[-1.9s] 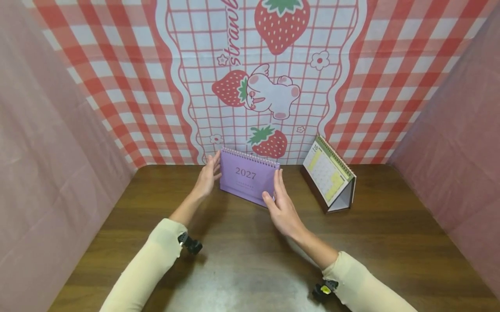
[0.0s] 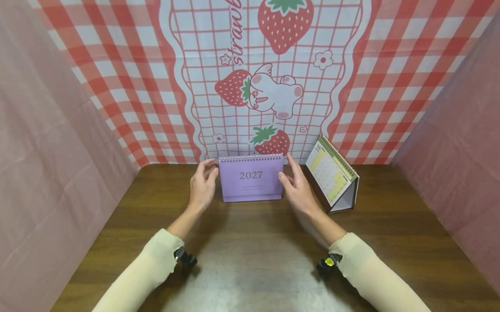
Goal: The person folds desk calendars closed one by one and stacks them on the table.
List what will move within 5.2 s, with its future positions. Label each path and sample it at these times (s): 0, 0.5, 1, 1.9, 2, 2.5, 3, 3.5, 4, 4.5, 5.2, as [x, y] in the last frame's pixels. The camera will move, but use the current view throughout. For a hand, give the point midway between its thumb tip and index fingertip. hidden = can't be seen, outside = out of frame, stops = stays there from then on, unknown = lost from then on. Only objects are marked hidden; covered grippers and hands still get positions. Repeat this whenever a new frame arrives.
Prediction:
purple 2027 desk calendar: [252, 179] [251, 178] [251, 178] [262, 186] [263, 188] [268, 197] [272, 203] [272, 206] stops
left hand: [221, 164] [226, 170] [226, 170] [235, 172] [236, 173] [243, 179] [246, 187] [247, 192] [252, 184] [268, 197] [269, 202]
right hand: [288, 163] [285, 167] [284, 168] [292, 171] [292, 172] [293, 178] [294, 185] [295, 193] [286, 186] [274, 196] [274, 199]

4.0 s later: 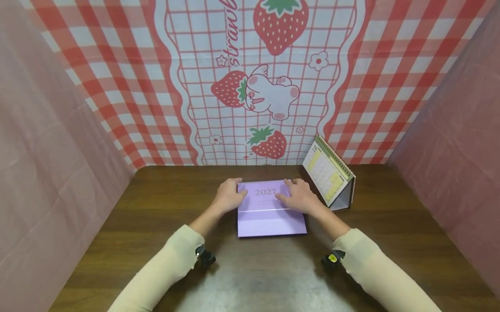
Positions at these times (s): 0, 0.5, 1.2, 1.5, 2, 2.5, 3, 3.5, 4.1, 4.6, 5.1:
left hand: [249, 185] [265, 198] [266, 203] [266, 202] [264, 211] [264, 212] [261, 218] [261, 217] [250, 194] stops
right hand: [284, 186] [271, 196] [271, 199] [272, 200] [273, 213] [275, 214] [278, 220] [279, 220] [289, 193] stops

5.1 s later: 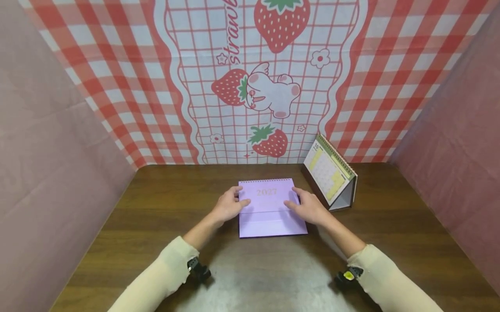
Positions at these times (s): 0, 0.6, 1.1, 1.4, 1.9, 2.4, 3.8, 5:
purple 2027 desk calendar: [270, 207] [268, 205] [269, 205] [268, 202] [257, 205] [243, 211] [201, 216] [193, 220]
left hand: [251, 194] [252, 196] [251, 197] [250, 195] [240, 195] [227, 200] [189, 200] [178, 201]
right hand: [293, 193] [295, 194] [294, 195] [293, 192] [281, 196] [269, 201] [226, 210] [216, 212]

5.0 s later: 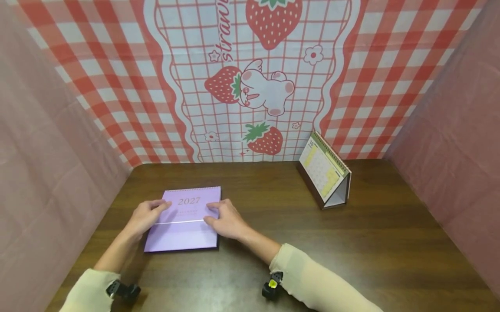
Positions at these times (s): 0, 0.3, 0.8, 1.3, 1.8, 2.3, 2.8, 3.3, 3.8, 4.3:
left hand: [174, 200] [174, 200] [173, 203] [173, 202] [170, 193] [178, 185] [200, 181] [218, 175] [229, 170] [244, 168]
right hand: [212, 211] [211, 211] [211, 213] [212, 214] [215, 208] [218, 206] [229, 208] [244, 204] [258, 201] [269, 203]

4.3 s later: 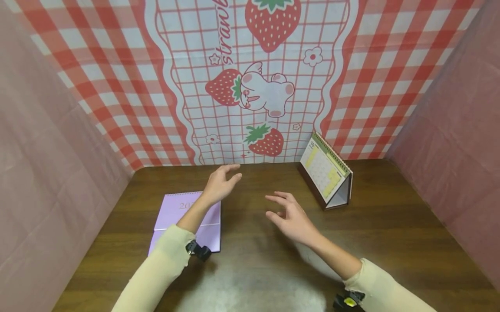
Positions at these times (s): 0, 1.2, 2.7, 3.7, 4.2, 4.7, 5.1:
left hand: [245, 169] [273, 157] [298, 148] [314, 138] [329, 142] [335, 148] [335, 149]
right hand: [271, 204] [293, 196] [325, 179] [348, 177] [351, 184] [348, 187] [347, 186]

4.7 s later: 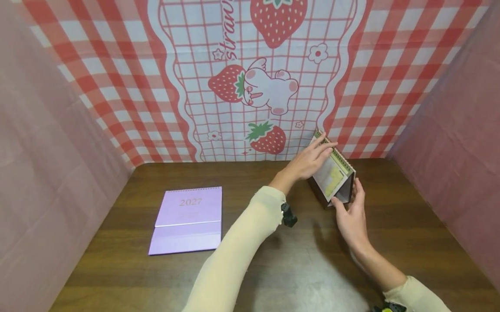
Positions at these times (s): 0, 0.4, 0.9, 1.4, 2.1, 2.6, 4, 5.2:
right hand: [350, 186] [350, 185] [351, 185] [357, 182] [364, 172] [363, 167] [346, 173] [340, 186]

